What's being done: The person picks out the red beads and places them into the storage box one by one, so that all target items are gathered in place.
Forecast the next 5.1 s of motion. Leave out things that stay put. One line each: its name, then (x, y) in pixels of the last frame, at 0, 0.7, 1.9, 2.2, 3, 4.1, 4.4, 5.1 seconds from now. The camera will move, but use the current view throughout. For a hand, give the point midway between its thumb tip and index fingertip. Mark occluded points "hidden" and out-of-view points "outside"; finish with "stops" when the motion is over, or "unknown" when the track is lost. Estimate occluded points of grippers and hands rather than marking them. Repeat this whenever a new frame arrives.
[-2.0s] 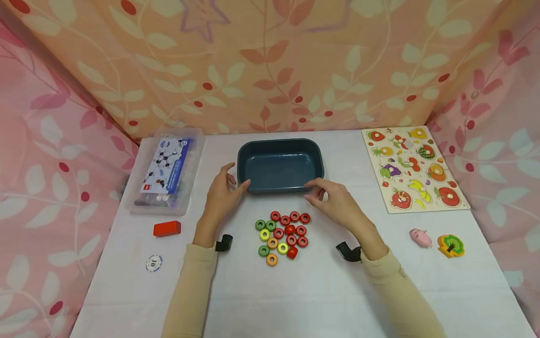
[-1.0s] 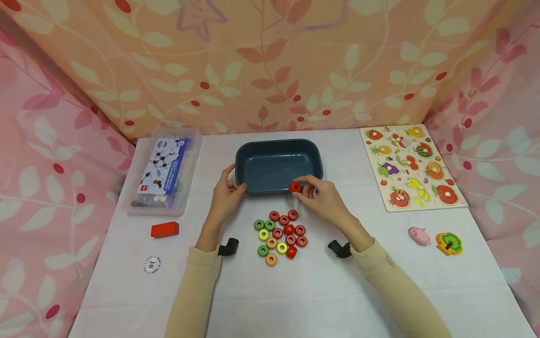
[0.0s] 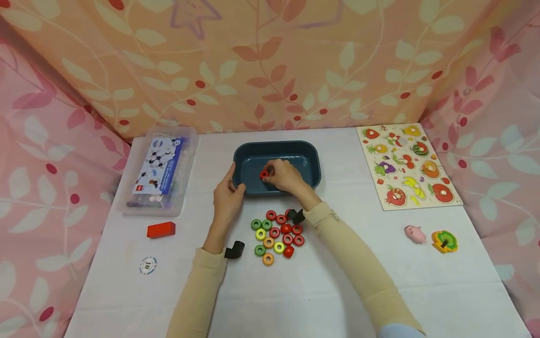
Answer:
red ring bead: (264, 175) (247, 172) stops
red ring bead: (290, 214) (290, 214) (290, 219) (285, 216) (274, 179) (253, 169) stops
right hand: (262, 175) (268, 177) (287, 221) (285, 218) (271, 181) (257, 172) (261, 178) (282, 223)

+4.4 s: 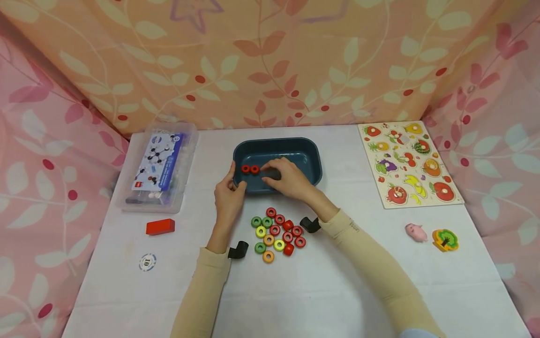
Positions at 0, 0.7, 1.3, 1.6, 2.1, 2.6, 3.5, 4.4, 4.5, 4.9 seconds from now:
red ring bead: (288, 225) (287, 224) (287, 217) (278, 202) (268, 175) (264, 174) (254, 171) stops
right hand: (261, 176) (282, 221) (282, 219) (276, 203) (267, 174) (265, 172) (267, 177) (277, 219) (276, 220) (273, 214)

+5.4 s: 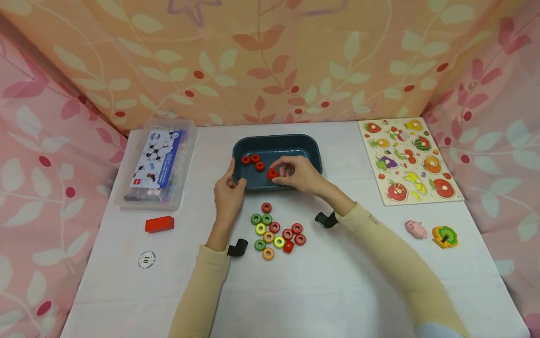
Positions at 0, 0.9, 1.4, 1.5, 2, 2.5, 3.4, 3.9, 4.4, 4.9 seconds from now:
red ring bead: (272, 174) (255, 166) stops
red ring bead: (297, 228) (297, 228) (297, 228) (297, 228) (297, 228) (297, 228) (281, 186) (276, 173) (268, 172) (260, 169)
right hand: (271, 177) (262, 170) (265, 170) (266, 174) (283, 204) (298, 229) (281, 190) (274, 175) (267, 172) (262, 170)

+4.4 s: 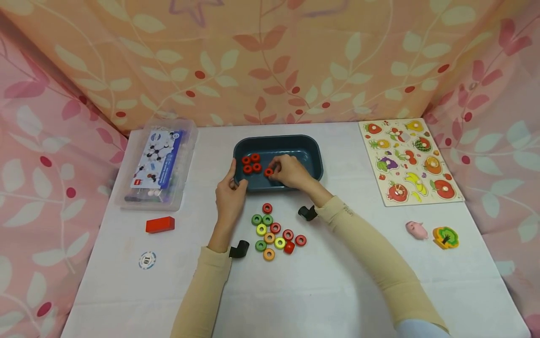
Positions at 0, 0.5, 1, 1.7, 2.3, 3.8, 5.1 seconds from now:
red ring bead: (288, 235) (288, 235) (288, 235) (288, 234) (286, 222) (272, 170) (259, 171)
right hand: (268, 173) (263, 171) (271, 191) (290, 237) (286, 226) (271, 169) (277, 200)

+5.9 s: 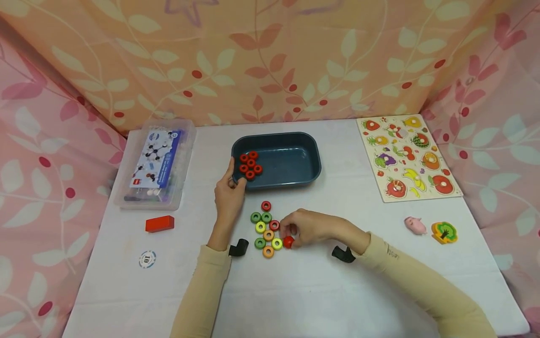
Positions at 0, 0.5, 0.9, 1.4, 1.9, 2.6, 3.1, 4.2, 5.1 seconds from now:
red ring bead: (289, 241) (281, 203) (274, 175) (269, 169) (261, 162) stops
red ring bead: (304, 236) (304, 236) (304, 236) (304, 236) (304, 236) (304, 236) (304, 236) (286, 186) (270, 169)
right hand: (288, 246) (278, 204) (272, 177) (265, 171) (264, 165) (280, 188) (297, 229) (285, 190) (267, 169)

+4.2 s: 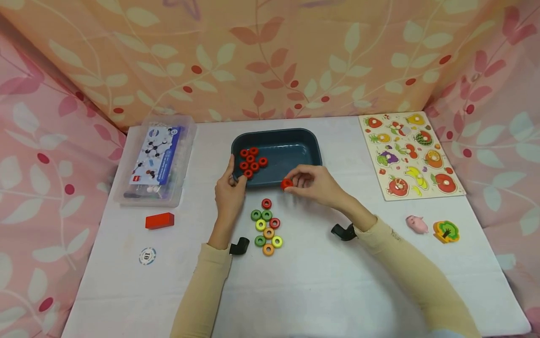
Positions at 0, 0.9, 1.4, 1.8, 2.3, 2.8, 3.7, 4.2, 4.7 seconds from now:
red ring bead: (286, 184) (270, 166) (263, 170) stops
red ring bead: (267, 204) (267, 204) (267, 204) (267, 204) (267, 204) (268, 202) (273, 200) (278, 165) (271, 165)
right hand: (286, 188) (268, 167) (266, 164) (265, 164) (262, 196) (266, 207) (271, 204) (276, 168) (271, 166)

